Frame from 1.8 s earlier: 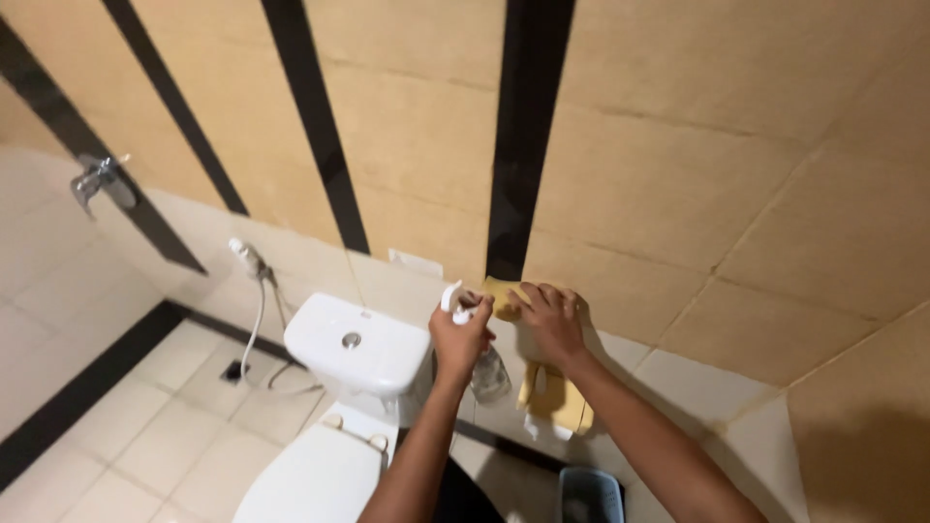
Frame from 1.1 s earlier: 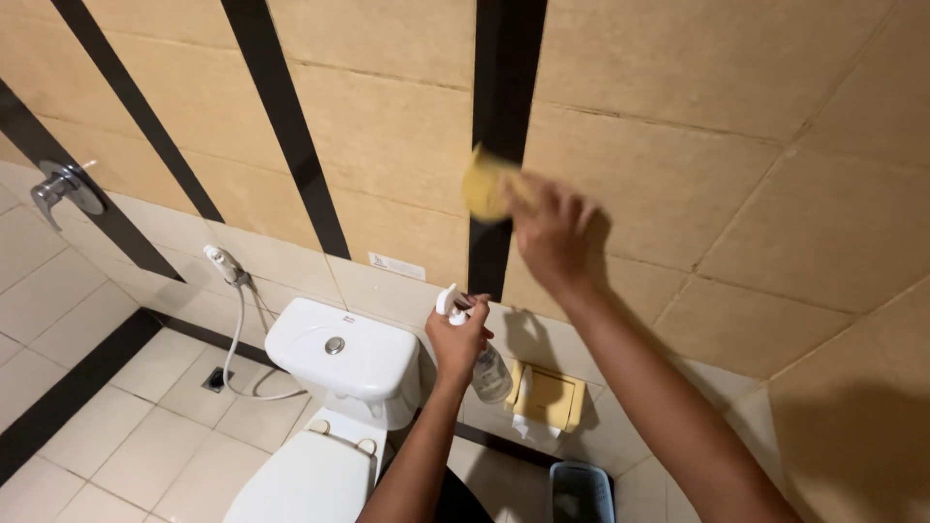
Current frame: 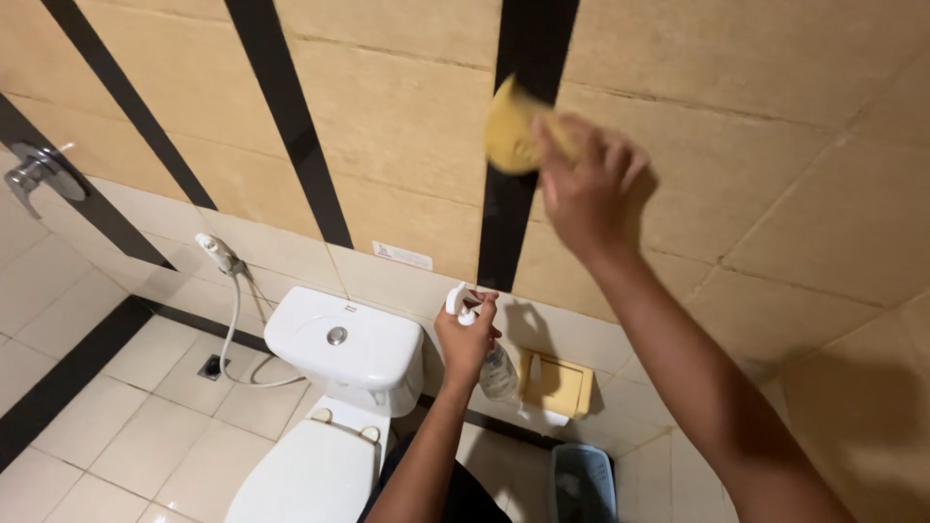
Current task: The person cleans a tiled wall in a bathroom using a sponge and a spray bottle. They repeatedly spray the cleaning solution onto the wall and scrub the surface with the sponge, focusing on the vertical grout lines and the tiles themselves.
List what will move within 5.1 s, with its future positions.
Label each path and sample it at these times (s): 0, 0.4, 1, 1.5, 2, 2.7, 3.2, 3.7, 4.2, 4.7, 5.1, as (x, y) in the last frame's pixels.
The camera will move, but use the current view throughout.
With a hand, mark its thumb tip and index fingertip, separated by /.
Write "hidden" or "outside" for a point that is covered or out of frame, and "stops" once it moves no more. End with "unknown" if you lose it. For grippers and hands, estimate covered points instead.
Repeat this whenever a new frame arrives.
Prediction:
yellow sponge: (523, 132) (520, 296) (548, 224) (526, 245) (538, 293) (539, 186) (547, 283) (529, 247) outside (548, 43) (500, 216)
clear spray bottle with white trigger: (485, 346) (493, 352) (518, 344) (515, 346) (514, 312) (517, 324) (514, 342) (483, 313) (467, 242) (443, 243) (431, 241)
left hand: (491, 293)/(486, 299) (502, 297)/(496, 302) (531, 288)/(522, 295) (525, 289)/(517, 295) (518, 250)/(515, 269) (520, 267)/(515, 274) (523, 285)/(515, 289) (491, 260)/(487, 265) (488, 191)/(485, 206) (466, 189)/(459, 196) (457, 186)/(451, 193)
right hand: (552, 170)/(535, 122) (536, 315)/(523, 295) (587, 249)/(563, 221) (568, 264)/(536, 239) (561, 312)/(552, 285) (584, 210)/(554, 179) (573, 305)/(547, 278) (557, 279)/(537, 249) (586, 50)/outside (572, 93)/(572, 38) (524, 232)/(503, 212)

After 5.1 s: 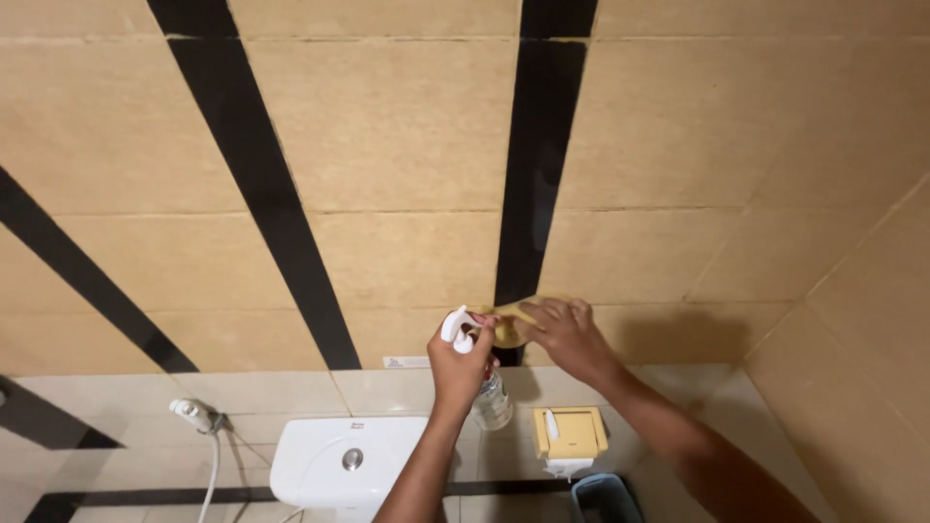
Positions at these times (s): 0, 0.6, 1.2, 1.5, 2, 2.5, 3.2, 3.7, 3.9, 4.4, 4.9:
yellow sponge: (513, 324) (570, 287) (555, 419) (513, 437) (497, 418) (547, 384) (596, 140) (563, 301) (568, 320) (590, 167) (548, 220)
clear spray bottle with white trigger: (481, 373) (489, 412) (485, 491) (449, 488) (426, 466) (495, 348) (513, 337) (529, 327) (550, 305) (555, 317) (566, 311)
left hand: (491, 319)/(486, 325) (498, 357)/(494, 361) (510, 432)/(498, 434) (486, 443)/(470, 435) (463, 422)/(447, 419) (525, 294)/(523, 289) (524, 280)/(515, 281) (537, 269)/(528, 267) (562, 246)/(557, 247) (567, 257)/(558, 258) (576, 253)/(566, 242)
right hand: (539, 334)/(515, 321) (597, 315)/(588, 278) (573, 448)/(579, 399) (535, 471)/(531, 427) (517, 449)/(513, 407) (547, 409)/(549, 371) (613, 182)/(621, 129) (581, 316)/(561, 309) (594, 329)/(579, 323) (624, 186)/(618, 151) (598, 229)/(561, 208)

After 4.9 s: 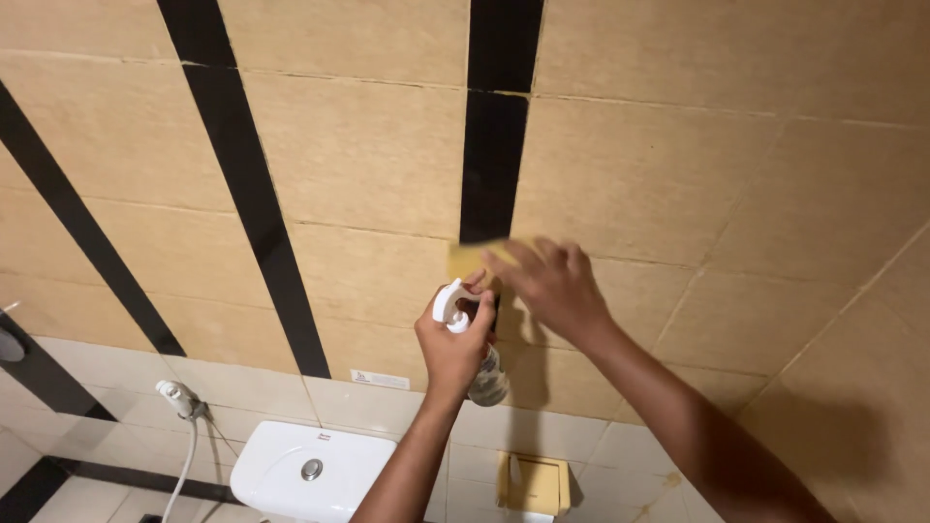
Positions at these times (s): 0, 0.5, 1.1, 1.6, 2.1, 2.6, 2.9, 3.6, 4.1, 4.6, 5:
yellow sponge: (480, 260) (561, 327) (620, 168) (623, 331) (704, 160) (643, 306) (674, 348) (738, 223) (651, 379) (710, 262) (626, 382)
clear spray bottle with white trigger: (474, 349) (523, 347) (526, 352) (591, 336) (587, 360) (634, 356) (661, 359) (644, 372) (618, 393) (575, 424) (569, 453)
left hand: (490, 293)/(485, 282) (548, 288)/(544, 287) (549, 299)/(541, 294) (630, 276)/(606, 298) (621, 304)/(605, 307) (678, 305)/(662, 307) (704, 303)/(681, 320) (683, 324)/(667, 327) (653, 343)/(635, 359) (601, 380)/(589, 381) (596, 407)/(586, 409)
right hand: (530, 274)/(491, 250) (579, 353)/(560, 334) (644, 207)/(649, 155) (624, 352)/(621, 327) (730, 194)/(732, 147) (651, 328)/(652, 295) (637, 363)/(653, 326) (760, 257)/(776, 212) (649, 403)/(641, 387) (722, 301)/(737, 264) (646, 398)/(638, 380)

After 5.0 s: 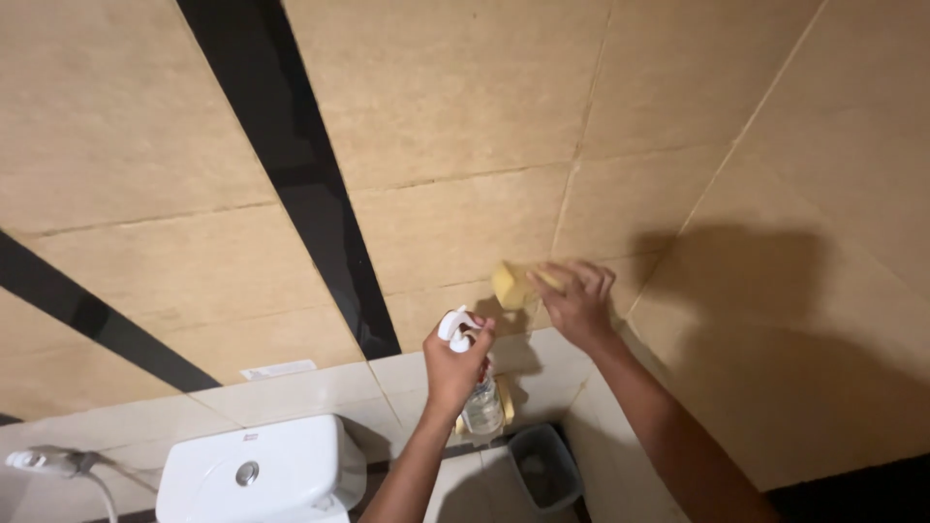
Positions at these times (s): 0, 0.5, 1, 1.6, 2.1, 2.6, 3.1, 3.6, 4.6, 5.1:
yellow sponge: (520, 283) (535, 281) (549, 184) (510, 333) (479, 199) (385, 304) (378, 368) (249, 121) (276, 294) (221, 235)
clear spray bottle with white trigger: (474, 378) (484, 402) (481, 410) (475, 410) (400, 427) (350, 438) (325, 460) (294, 471) (208, 461) (198, 467)
left hand: (491, 323)/(482, 328) (507, 349)/(497, 354) (497, 355)/(489, 371) (485, 361)/(479, 366) (402, 374)/(403, 379) (345, 384)/(343, 391) (319, 408)/(316, 414) (295, 411)/(291, 419) (214, 394)/(213, 399) (205, 398)/(202, 404)
right hand: (544, 293)/(531, 279) (566, 290)/(549, 274) (572, 204)/(569, 177) (533, 341)/(511, 325) (510, 222)/(493, 189) (415, 306)/(394, 298) (409, 367)/(379, 362) (313, 165)/(249, 100) (319, 301)/(279, 285) (268, 255)/(218, 221)

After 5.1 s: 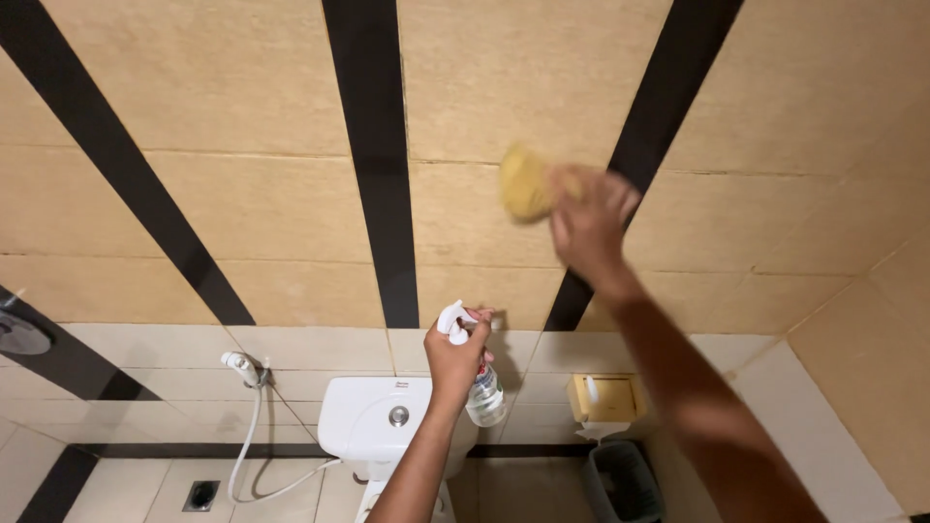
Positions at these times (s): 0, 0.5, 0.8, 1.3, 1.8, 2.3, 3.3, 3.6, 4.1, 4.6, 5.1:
yellow sponge: (533, 185) (509, 294) (517, 160) (442, 293) (433, 284) (390, 148) (397, 150) (394, 104) (431, 283) (444, 76) (452, 285)
clear spray bottle with white trigger: (475, 370) (464, 365) (445, 376) (412, 372) (395, 374) (380, 385) (376, 371) (375, 370) (394, 324) (400, 333) (411, 327)
left hand: (488, 315)/(481, 320) (470, 310)/(465, 325) (449, 321)/(443, 325) (406, 315)/(404, 323) (385, 316)/(383, 326) (371, 330)/(370, 337) (369, 314)/(368, 319) (369, 317)/(366, 322) (387, 268)/(388, 285) (392, 277)/(390, 283) (411, 270)/(410, 272)
right hand: (557, 209)/(548, 172) (537, 300)/(517, 281) (540, 192)/(535, 148) (477, 295)/(446, 280) (468, 287)/(436, 273) (425, 178)/(402, 148) (432, 172)/(413, 148) (426, 140)/(405, 105) (462, 295)/(433, 280) (473, 109)/(453, 63) (473, 298)/(450, 290)

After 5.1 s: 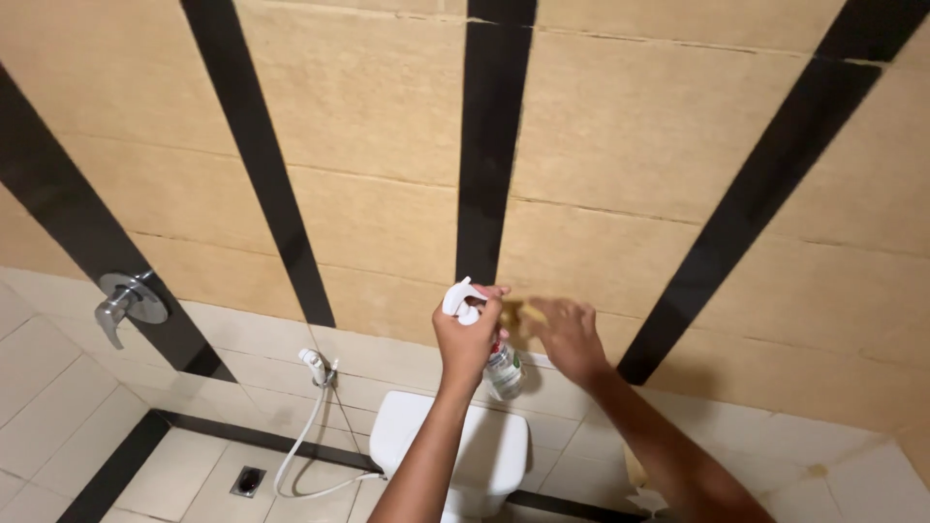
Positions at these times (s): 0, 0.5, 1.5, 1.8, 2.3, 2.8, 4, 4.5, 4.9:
yellow sponge: (526, 315) (546, 268) (590, 307) (613, 238) (655, 174) (662, 320) (652, 348) (757, 375) (748, 390)
clear spray bottle with white trigger: (490, 344) (516, 337) (593, 316) (590, 321) (607, 308) (697, 272) (657, 376) (646, 442) (632, 440)
left hand: (496, 293)/(495, 294) (522, 284)/(517, 293) (613, 264)/(608, 270) (602, 267)/(600, 272) (615, 254)/(611, 258) (723, 213)/(714, 231) (669, 321)/(661, 326) (651, 389)/(647, 393) (633, 389)/(627, 396)
right hand: (545, 331)/(524, 320) (578, 283)/(557, 264) (593, 336)/(580, 319) (647, 255)/(623, 238) (680, 207)/(674, 169) (673, 340)/(656, 325) (679, 366)/(663, 355) (751, 402)/(789, 368) (746, 420)/(777, 384)

